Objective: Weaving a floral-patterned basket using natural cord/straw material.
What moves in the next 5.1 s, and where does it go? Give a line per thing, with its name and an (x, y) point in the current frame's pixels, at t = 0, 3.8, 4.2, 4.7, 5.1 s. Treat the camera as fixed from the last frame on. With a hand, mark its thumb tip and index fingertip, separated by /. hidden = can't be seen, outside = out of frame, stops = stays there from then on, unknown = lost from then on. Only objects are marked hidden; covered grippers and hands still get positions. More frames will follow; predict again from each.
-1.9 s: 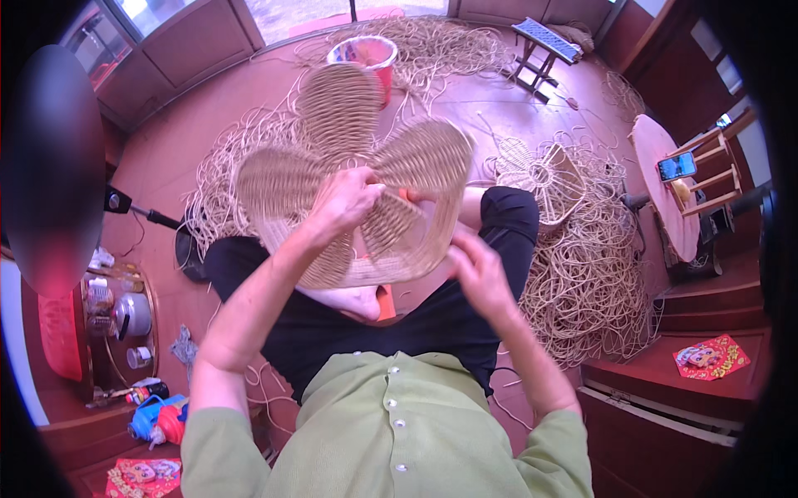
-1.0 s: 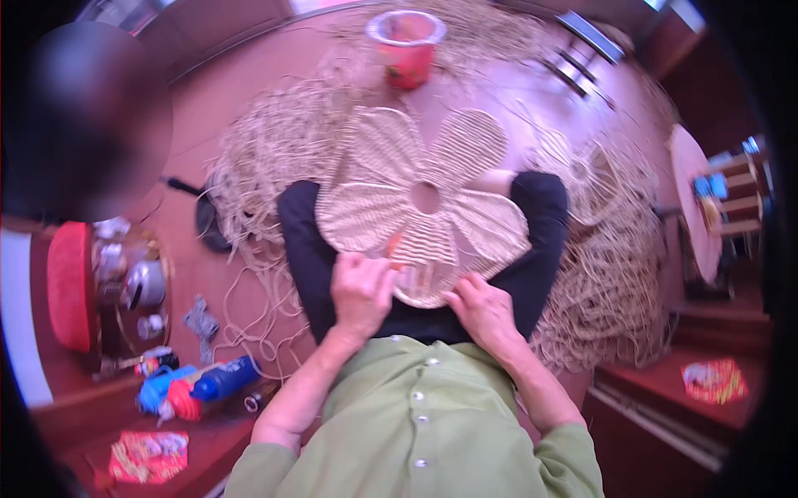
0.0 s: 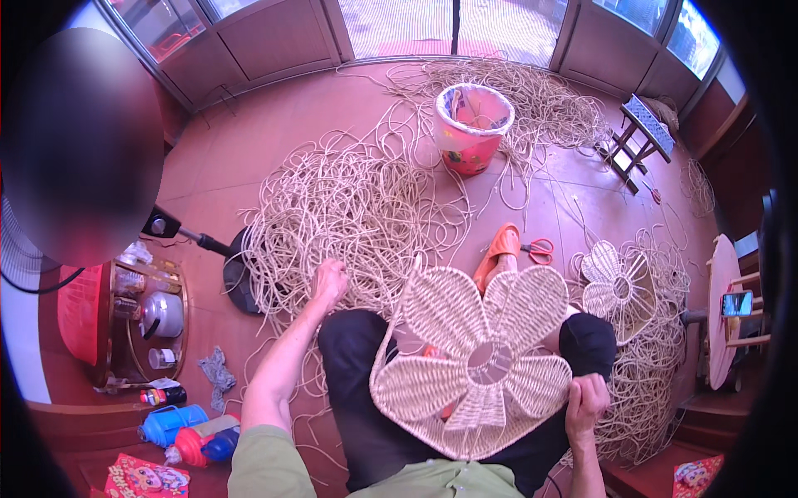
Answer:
length of straw cord: hidden (516, 430) (580, 472) (549, 395) (387, 437)
right hand: (575, 382)/(576, 388) (732, 377)/(744, 358) (534, 488)/(556, 470) (694, 413)/(692, 401) outside

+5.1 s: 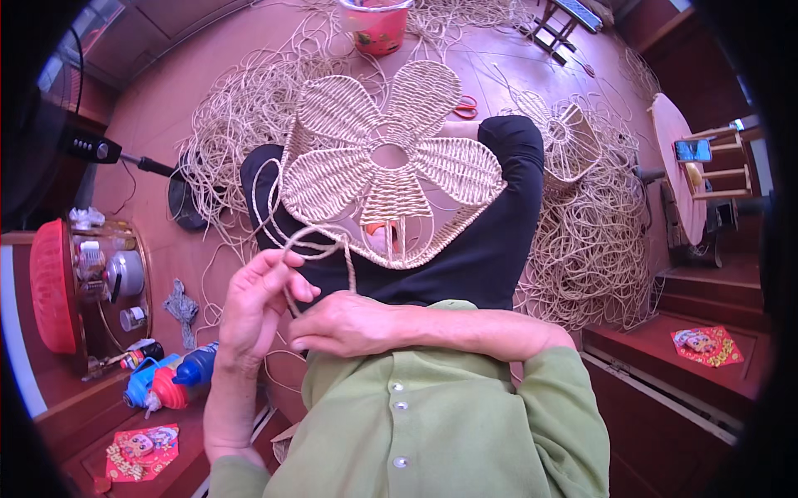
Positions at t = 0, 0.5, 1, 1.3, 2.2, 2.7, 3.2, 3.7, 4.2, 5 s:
large woven flower-pattern basket: (389, 168) (389, 168) (389, 168) (389, 168) (389, 168) (404, 209) (399, 204) stops
length of straw cord: (314, 234) (234, 329) (320, 279) (329, 194) (374, 287) (338, 341) (325, 322) (315, 305) (321, 306) hidden
left hand: (272, 259)/(294, 255) (27, 329)/(28, 322) (148, 289)/(140, 270) (173, 273)/(174, 253) (359, 241)/(353, 245) (325, 275)/(316, 268) (138, 334)/(140, 329) (311, 312)/(311, 300) (318, 315)/(318, 302) (317, 332)/(319, 322)
right hand: (302, 351)/(307, 343) (349, 313)/(335, 308) (367, 269)/(343, 217) (538, 150)/(516, 171) (517, 149)/(512, 138) (407, 269)/(387, 256) (359, 306)/(336, 288) (366, 310)/(336, 292) (371, 308)/(337, 291) (359, 325)/(332, 309)

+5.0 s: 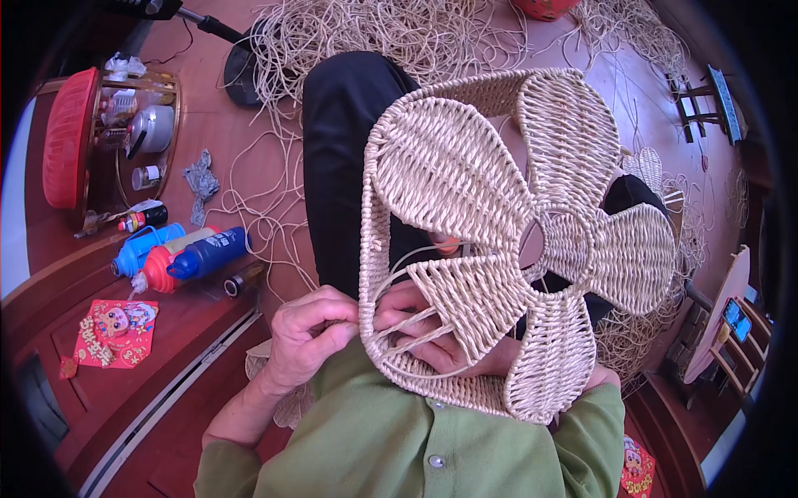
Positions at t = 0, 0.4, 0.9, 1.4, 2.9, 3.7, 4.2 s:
large woven flower-pattern basket: (517, 247) (517, 244) (518, 240) (518, 234) stops
left hand: (352, 325)/(358, 317) (351, 314)/(356, 306) (347, 318)/(352, 312) (349, 313)/(356, 301) (359, 311)/(365, 305) (358, 299)/(362, 291) (349, 294)/(353, 270)
right hand: (402, 343)/(381, 317) (402, 342)/(381, 322) (398, 347)/(376, 324) (406, 338)/(381, 306) (386, 314)/(382, 307) (380, 301)/(380, 295) (478, 270)/(469, 260)

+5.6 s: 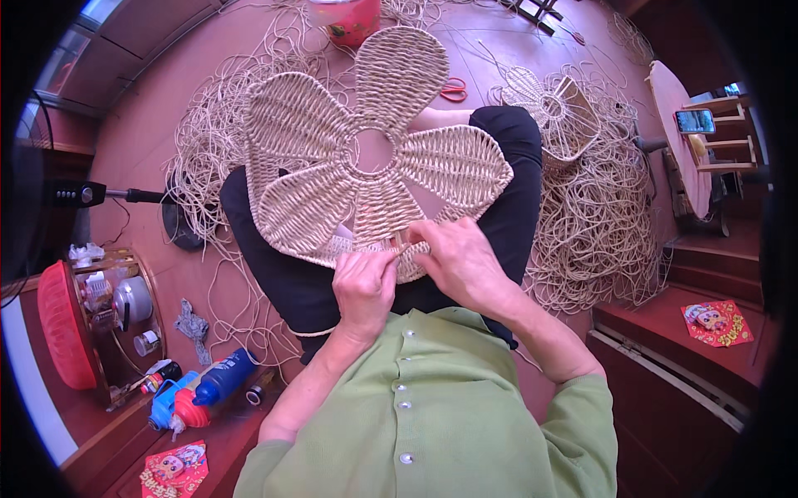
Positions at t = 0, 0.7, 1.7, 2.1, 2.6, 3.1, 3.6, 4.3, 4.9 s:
length of straw cord: (314, 332) (405, 257) (416, 255) (376, 290) (383, 284) (444, 269) (438, 286) (321, 318) (354, 307)
left hand: (392, 260)/(392, 254) (403, 283)/(406, 262) (391, 264)/(393, 247) (360, 265)/(360, 250) (378, 276)/(379, 259) (392, 273)/(392, 250) (405, 271)/(414, 259) (412, 250)/(408, 247) (414, 235)/(423, 200)
right hand: (423, 255)/(417, 236) (421, 261)/(424, 239) (463, 242)/(463, 236) (451, 257)/(460, 224) (411, 255)/(424, 253) (527, 304)/(543, 313) (471, 313)/(490, 328) (455, 215)/(446, 191) (444, 211)/(448, 206)

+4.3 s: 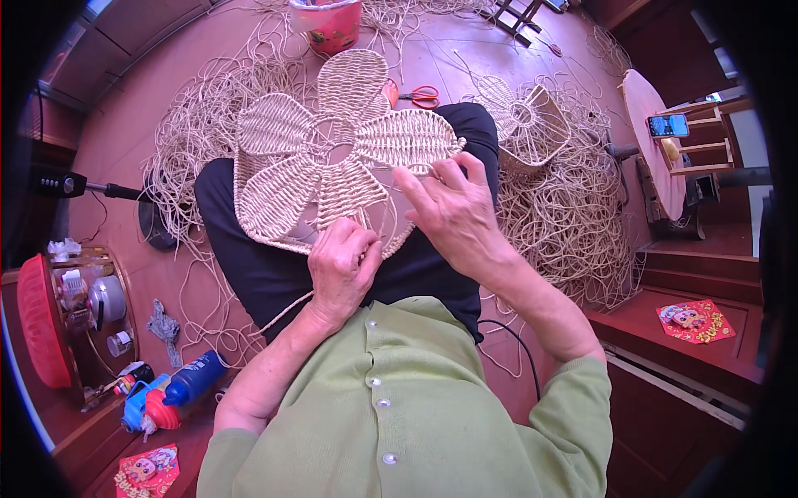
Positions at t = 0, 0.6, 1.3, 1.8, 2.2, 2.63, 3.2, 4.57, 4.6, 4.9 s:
length of straw cord: (287, 311) (319, 299) (362, 283) (403, 261) (397, 234) (389, 256) hidden (371, 223) stops
left hand: (376, 245)/(372, 241) (379, 231)/(388, 197) (354, 296)/(368, 269) (370, 251)/(384, 230) (368, 221)/(364, 215) (372, 235)/(383, 211) (377, 226)/(386, 169) (345, 263)/(355, 252) (347, 265)/(357, 254) (362, 251)/(367, 244)
right hand: (418, 209)/(410, 185) (409, 208)/(413, 204) (395, 268)/(378, 250) (434, 277)/(425, 273) (416, 247)/(410, 232) (403, 256)/(396, 242) (410, 211)/(407, 197) (405, 231)/(404, 211) (404, 227)/(404, 209) (396, 228)/(397, 217)

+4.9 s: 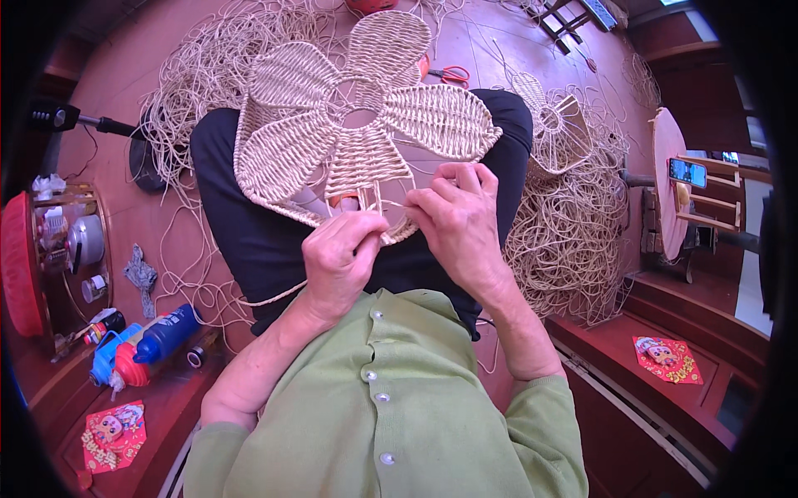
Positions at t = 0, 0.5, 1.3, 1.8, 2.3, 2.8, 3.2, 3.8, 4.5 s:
length of straw cord: (389, 207) (385, 230) (368, 225) (349, 261) (263, 305) (371, 213) (374, 215) (330, 277) (305, 290)
left hand: (372, 229)/(381, 224) (357, 252)/(360, 247) (350, 227)/(356, 201) (345, 219)/(344, 183) (354, 224)/(358, 161) (342, 241)/(349, 210) (362, 239)/(368, 228) (367, 231)/(365, 219) (371, 219)/(366, 217)
right hand: (413, 212)/(417, 200) (409, 230)/(411, 219) (381, 237)/(382, 226) (384, 241)/(378, 228) (382, 237)/(378, 227) (391, 242)/(398, 213) (394, 238)/(390, 224) (394, 227)/(398, 221) (394, 227)/(394, 216)

